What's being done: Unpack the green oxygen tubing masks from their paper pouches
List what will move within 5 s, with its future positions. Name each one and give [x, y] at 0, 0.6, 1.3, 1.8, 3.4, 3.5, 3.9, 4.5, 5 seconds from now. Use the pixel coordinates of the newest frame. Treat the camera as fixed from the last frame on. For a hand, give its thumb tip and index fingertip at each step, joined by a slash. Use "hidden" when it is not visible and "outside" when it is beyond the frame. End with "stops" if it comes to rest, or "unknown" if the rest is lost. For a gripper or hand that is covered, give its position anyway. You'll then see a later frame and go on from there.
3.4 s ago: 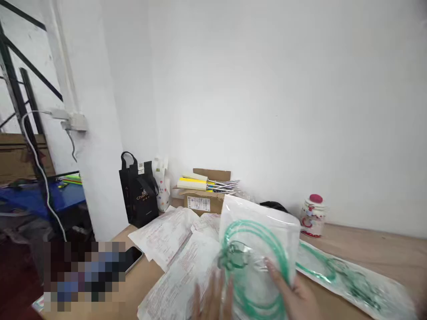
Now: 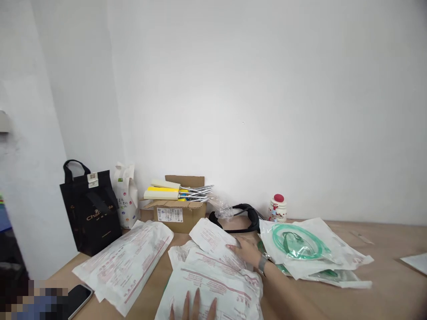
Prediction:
paper pouch with red print: [210, 289] [210, 289] [210, 289] [196, 269] [154, 222] [154, 221] hidden hidden [219, 273]
paper pouch with green mask inside: [217, 242] [222, 230] [289, 255] [260, 225] [205, 269] [207, 265] [220, 245] [227, 253] [166, 254]
right hand: [229, 244]/[229, 239] [245, 244]/[241, 224] [284, 266]/[308, 254] [265, 236]/[271, 215] [228, 263]/[219, 250] [231, 257]/[224, 245] [241, 244]/[231, 228] [253, 225]/[235, 230] [228, 271]/[223, 245]

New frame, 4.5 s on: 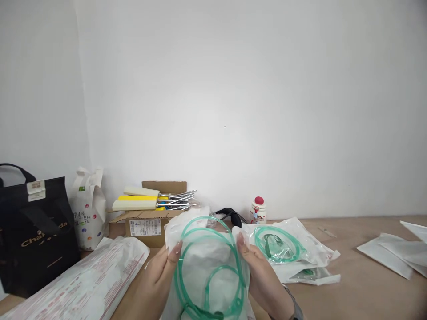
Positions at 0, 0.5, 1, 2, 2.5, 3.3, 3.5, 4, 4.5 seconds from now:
paper pouch with red print: hidden [200, 292] [228, 287] [294, 274] [272, 266] [273, 255] [300, 237] [329, 256] [291, 313]
paper pouch with green mask inside: [207, 271] [134, 278] [128, 279] [157, 308] [157, 308] [157, 308] [157, 308] hidden hidden
green oxygen mask with tubing: hidden hidden hidden hidden hidden outside outside [281, 316] [281, 316]
left hand: [185, 249]/[191, 248] [137, 249]/[135, 232] [118, 235]/[104, 231] [267, 256]/[259, 242] [242, 242]/[240, 234] [236, 235]/[235, 227] [267, 282]/[251, 243] [261, 261]/[258, 254] [281, 273]/[274, 264]
right hand: [236, 231]/[217, 239] [210, 288]/[205, 257] unknown

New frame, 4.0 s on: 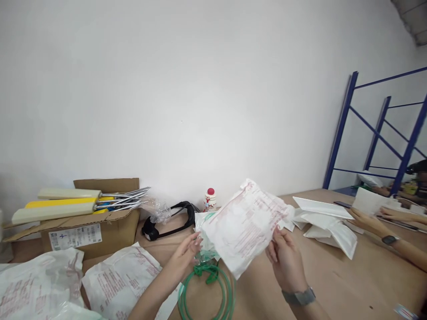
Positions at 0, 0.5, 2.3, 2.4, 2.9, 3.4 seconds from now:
paper pouch with red print: [246, 226] [212, 275] [273, 289] stops
paper pouch with clear front: [208, 227] [208, 227] [208, 227] [208, 227] [228, 196] [211, 225]
green oxygen mask with tubing: [220, 225] [220, 225] [220, 225] [220, 225] [224, 199] [210, 257]
left hand: [200, 241]/[202, 236] [209, 246]/[208, 241] unknown
right hand: [273, 226]/[276, 237] [242, 254]/[234, 264] [257, 235]/[258, 235] [247, 223]/[248, 226] [250, 189]/[249, 199] [233, 196]/[226, 200]

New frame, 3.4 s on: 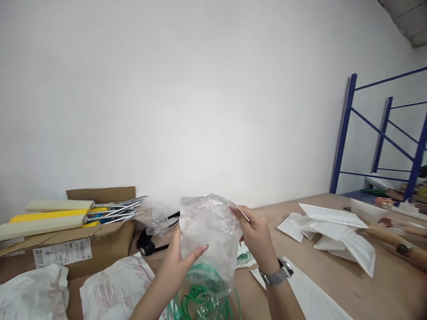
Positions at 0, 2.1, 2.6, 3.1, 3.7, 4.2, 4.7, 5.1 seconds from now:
paper pouch with clear front: [209, 240] [323, 269] [316, 280] [303, 300] stops
paper pouch with red print: [231, 245] [231, 245] [231, 245] [231, 245] [227, 233] [190, 255] [186, 266] [178, 264]
green oxygen mask with tubing: [207, 280] [207, 297] [207, 297] [207, 297] [207, 297] hidden hidden hidden
left hand: [199, 241]/[187, 218] [183, 246]/[185, 234] [180, 245]/[183, 239] [169, 240]/[172, 237] [168, 240]/[171, 236] [175, 230]/[173, 221] [155, 222]/[162, 217] [164, 223]/[170, 221]
right hand: [232, 208]/[225, 211] [375, 290]/[348, 262] unknown

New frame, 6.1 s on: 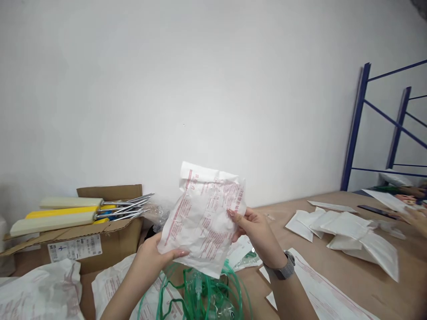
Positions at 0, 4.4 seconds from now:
paper pouch with red print: [242, 251] [195, 228]
left hand: [187, 248]/[180, 235] [172, 225]/[177, 223]

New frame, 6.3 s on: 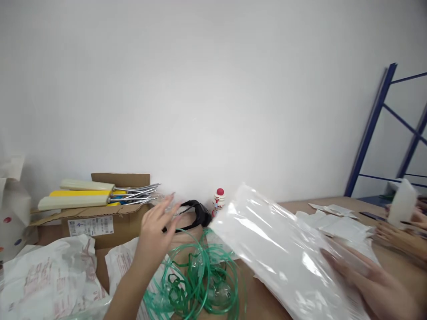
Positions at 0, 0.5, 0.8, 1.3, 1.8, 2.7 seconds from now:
paper pouch with red print: [284, 258] [322, 293] stops
paper pouch with clear front: hidden [235, 241] [235, 241] [249, 207] [235, 204] [214, 207]
green oxygen mask with tubing: hidden [233, 240] [233, 240] [247, 205] [232, 205] [214, 255]
left hand: [176, 216]/[183, 203] [183, 221]/[181, 205] [218, 284]/[213, 247] [224, 278]/[227, 254] [200, 217]/[196, 203] [194, 215]/[196, 198]

